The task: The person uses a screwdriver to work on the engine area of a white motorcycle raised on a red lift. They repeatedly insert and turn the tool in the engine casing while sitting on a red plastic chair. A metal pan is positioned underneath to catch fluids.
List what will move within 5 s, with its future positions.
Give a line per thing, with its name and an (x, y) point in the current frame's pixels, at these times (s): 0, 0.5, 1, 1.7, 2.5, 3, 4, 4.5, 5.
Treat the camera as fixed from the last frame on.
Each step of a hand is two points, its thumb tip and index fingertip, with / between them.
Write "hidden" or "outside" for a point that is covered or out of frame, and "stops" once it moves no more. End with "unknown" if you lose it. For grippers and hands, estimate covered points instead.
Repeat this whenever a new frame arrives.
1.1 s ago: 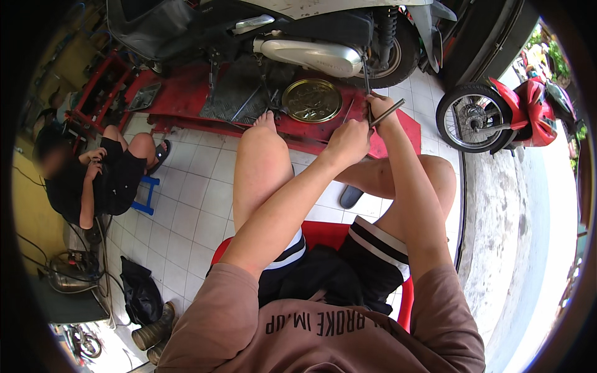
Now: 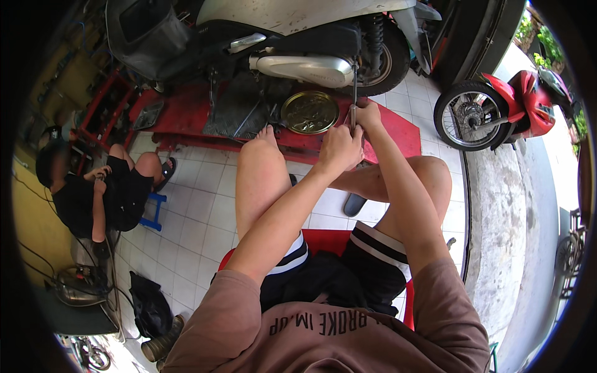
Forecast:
metal T-handle socket wrench: (354, 108) (350, 117) (341, 121) (353, 124) (334, 110) (341, 111) (328, 117) (336, 116) (339, 108)
left hand: (360, 127)/(349, 139) (347, 119)/(343, 133) (325, 114)/(337, 124) (342, 130)/(332, 115) (344, 113)/(347, 126) (339, 111)/(350, 130) (301, 116)/(296, 103) (311, 130)/(301, 133) (354, 131)/(350, 141)
right hand: (352, 105)/(354, 107) (348, 107)/(348, 109) (343, 111)/(342, 125) (370, 130)/(374, 132) (359, 109)/(349, 116) (340, 107)/(332, 111) (343, 106)/(331, 112) (337, 111)/(329, 111) (343, 103)/(341, 108)

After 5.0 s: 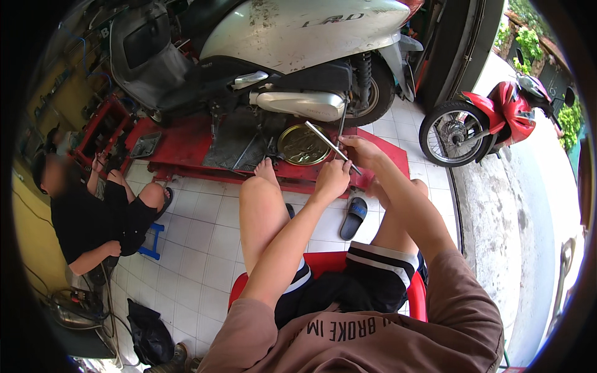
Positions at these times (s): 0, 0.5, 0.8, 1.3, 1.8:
metal T-handle socket wrench: (337, 142) (344, 152) (350, 141) (348, 144) (362, 157)
left hand: (351, 162)/(347, 171) (361, 157)/(365, 170) (365, 153)/(360, 164) (356, 165)/(354, 162) (338, 143)/(330, 132)
right hand: (340, 137)/(338, 141) (351, 142)/(341, 142) (352, 142)/(343, 144) (343, 155)/(336, 153) (352, 161)/(343, 159)

